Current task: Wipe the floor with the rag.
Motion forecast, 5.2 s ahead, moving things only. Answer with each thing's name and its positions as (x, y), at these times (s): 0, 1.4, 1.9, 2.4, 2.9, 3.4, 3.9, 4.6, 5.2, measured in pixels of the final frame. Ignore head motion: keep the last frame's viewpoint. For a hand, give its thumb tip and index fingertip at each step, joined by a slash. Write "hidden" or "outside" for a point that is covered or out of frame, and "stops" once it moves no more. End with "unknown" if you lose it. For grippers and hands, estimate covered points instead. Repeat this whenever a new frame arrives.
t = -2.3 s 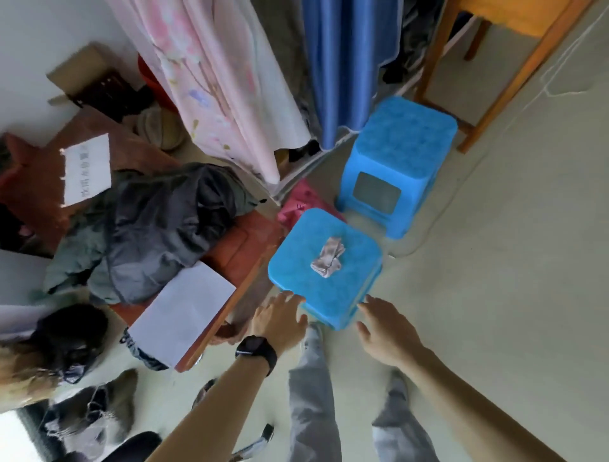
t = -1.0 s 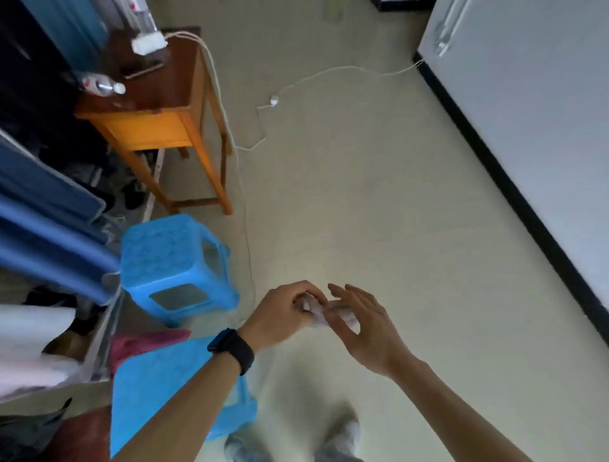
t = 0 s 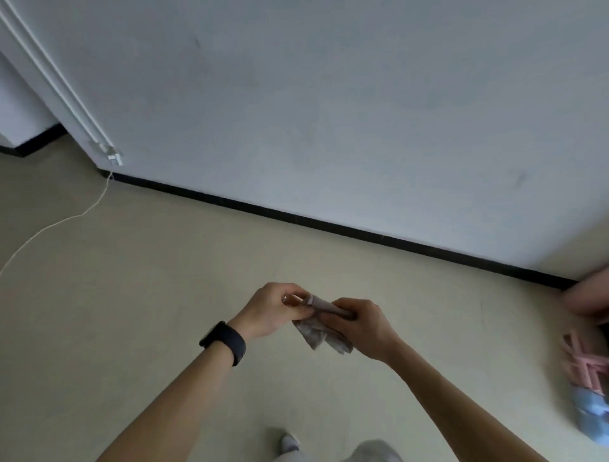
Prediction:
small grey rag: (321, 322) (398, 278) (412, 313) (401, 311) (409, 293) (423, 278) (431, 262) (389, 265) (391, 285)
left hand: (314, 311)/(315, 305) (373, 261)/(375, 264) (379, 295)/(388, 291) (381, 298)/(390, 291) (377, 279)/(377, 266) (374, 276)/(374, 263) stops
right hand: (321, 317)/(328, 324) (394, 294)/(392, 293) (407, 324)/(412, 324) (398, 322)/(405, 318) (407, 302)/(413, 298) (425, 284)/(431, 280) (432, 265)/(442, 267) (386, 276)/(388, 269) (389, 297)/(393, 290)

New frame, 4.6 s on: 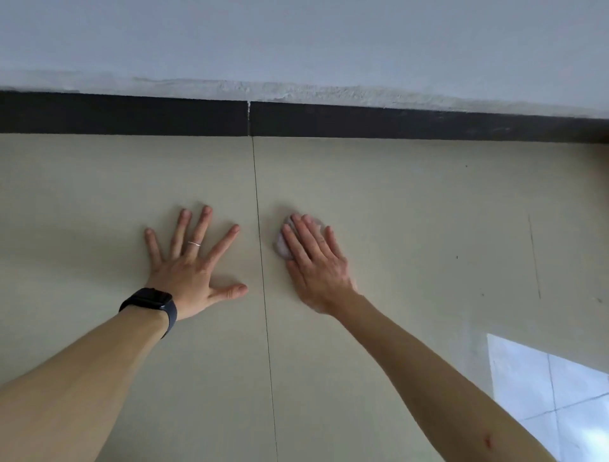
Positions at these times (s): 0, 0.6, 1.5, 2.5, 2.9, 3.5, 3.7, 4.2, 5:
small grey rag: (295, 238) (321, 322) (197, 394) (173, 257) (228, 199) (148, 196) (288, 234) (267, 331) outside
left hand: (248, 285)/(232, 223) (245, 286)/(230, 224) (246, 298)/(242, 233) (104, 252)/(125, 209) (107, 247)/(127, 202) (104, 244)/(124, 201) (102, 243)/(121, 199) (101, 245)/(123, 202) (138, 391)/(173, 351)
right hand: (293, 257)/(292, 224) (320, 339)/(326, 304) (174, 420)/(206, 384) (151, 276)/(179, 246) (213, 203)/(238, 179) (163, 228)/(147, 183) (276, 253)/(302, 229) (251, 347)/(281, 327) outside

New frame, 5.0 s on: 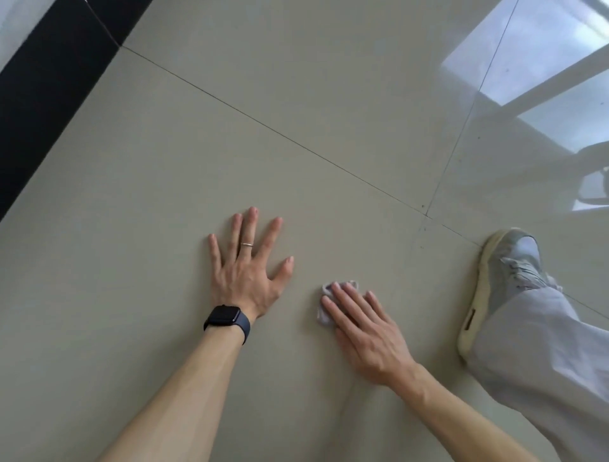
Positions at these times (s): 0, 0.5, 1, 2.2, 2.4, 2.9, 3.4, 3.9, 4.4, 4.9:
small grey rag: (336, 302) (275, 322) (194, 311) (76, 117) (64, 260) (230, 333) (278, 300) (345, 274) (286, 352) (273, 436)
left hand: (287, 261)/(274, 220) (196, 287)/(175, 248) (111, 322)/(79, 285) (94, 317)/(44, 289) (92, 318)/(44, 291) (89, 320)/(44, 290) (110, 314)/(51, 289) (259, 420)/(208, 376) (237, 450)/(207, 377) (240, 442)/(207, 375)
right hand: (339, 327)/(330, 297) (285, 347)/(265, 319) (211, 327)/(183, 306) (71, 142)/(96, 106) (90, 278)/(57, 253) (259, 360)/(221, 331) (305, 326)/(273, 294) (361, 296)/(343, 266) (319, 361)/(280, 352) (307, 448)/(267, 446)

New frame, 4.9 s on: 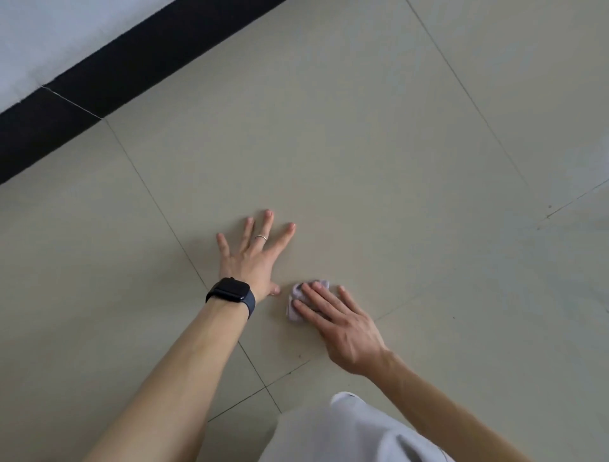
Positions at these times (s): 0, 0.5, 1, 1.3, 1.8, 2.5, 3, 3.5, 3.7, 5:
small grey rag: (306, 299) (285, 232) (197, 208) (241, 98) (165, 71) (165, 249) (235, 282) (235, 326) (207, 341) (132, 173)
left hand: (281, 287)/(289, 221) (246, 267)/(234, 219) (119, 236)/(101, 201) (110, 235)/(99, 201) (109, 233)/(94, 198) (108, 236)/(93, 200) (111, 235)/(98, 201) (111, 239)/(98, 204) (111, 275)/(112, 242) (35, 268)/(32, 233)
right hand: (325, 326)/(300, 301) (288, 258)/(280, 229) (205, 234)/(191, 205) (224, 112)/(246, 86) (155, 88)/(178, 60) (170, 281)/(159, 247) (229, 315)/(234, 281) (227, 362)/(236, 323) (220, 386)/(202, 340) (126, 191)/(139, 163)

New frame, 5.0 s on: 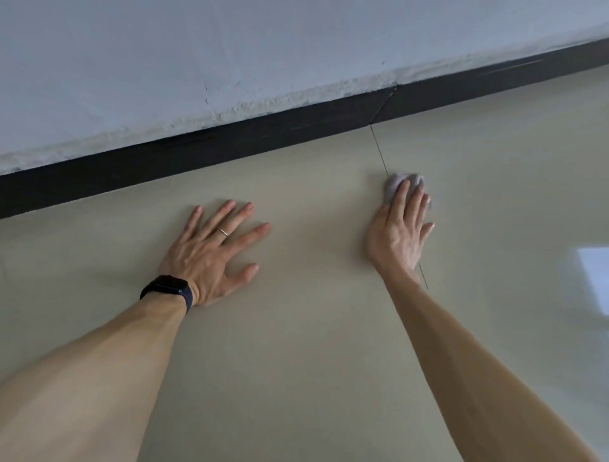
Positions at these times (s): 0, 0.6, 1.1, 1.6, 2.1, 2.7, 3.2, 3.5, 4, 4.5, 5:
small grey rag: (403, 190) (349, 137) (365, 224) (452, 327) (470, 385) (459, 422) (416, 362) (301, 298) (297, 166) (218, 181) (201, 229)
left hand: (253, 262)/(263, 222) (250, 261)/(261, 217) (249, 258)/(260, 219) (251, 262)/(257, 220) (329, 338)/(339, 296) (328, 337)/(340, 296) (326, 342)/(343, 302) (159, 295)/(153, 249) (140, 291)/(139, 247) stops
right hand: (390, 206)/(411, 181) (335, 163)/(354, 132) (368, 264)/(365, 218) (438, 367)/(460, 320) (450, 425)/(478, 380) (434, 461)/(466, 418) (394, 392)/(421, 356) (304, 325)/(300, 290) (282, 186)/(302, 158) (218, 212)/(218, 174) (209, 259)/(195, 221)

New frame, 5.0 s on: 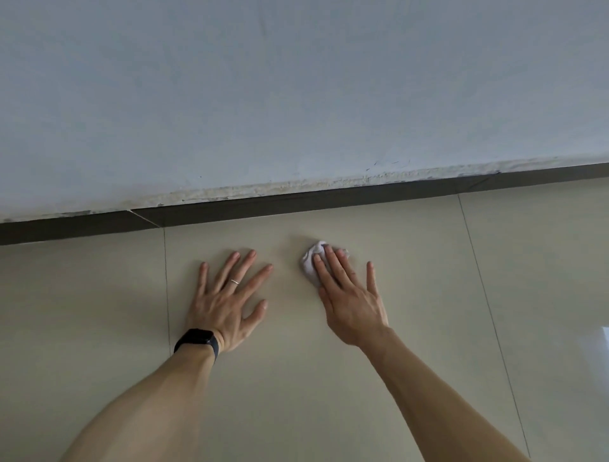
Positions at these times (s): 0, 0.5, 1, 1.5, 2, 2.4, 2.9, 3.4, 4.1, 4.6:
small grey rag: (322, 261) (321, 260) (325, 267) (324, 268) (41, 335) (66, 314) (219, 262) (252, 239) (308, 371) (235, 415)
left hand: (261, 301)/(266, 264) (267, 299)/(269, 263) (257, 369)/(258, 305) (254, 376)/(261, 312) outside outside (17, 306)/outside (26, 307)/(11, 265) (27, 308)/(14, 266) (119, 400)/(135, 340)
right hand: (324, 287)/(318, 254) (334, 298)/(319, 250) (322, 293)/(321, 257) (329, 301)/(326, 261) (23, 331)/(53, 331) (93, 336)/(64, 305) (191, 272)/(228, 256) (233, 258)/(260, 235) (277, 376)/(312, 363) (219, 443)/(244, 408)

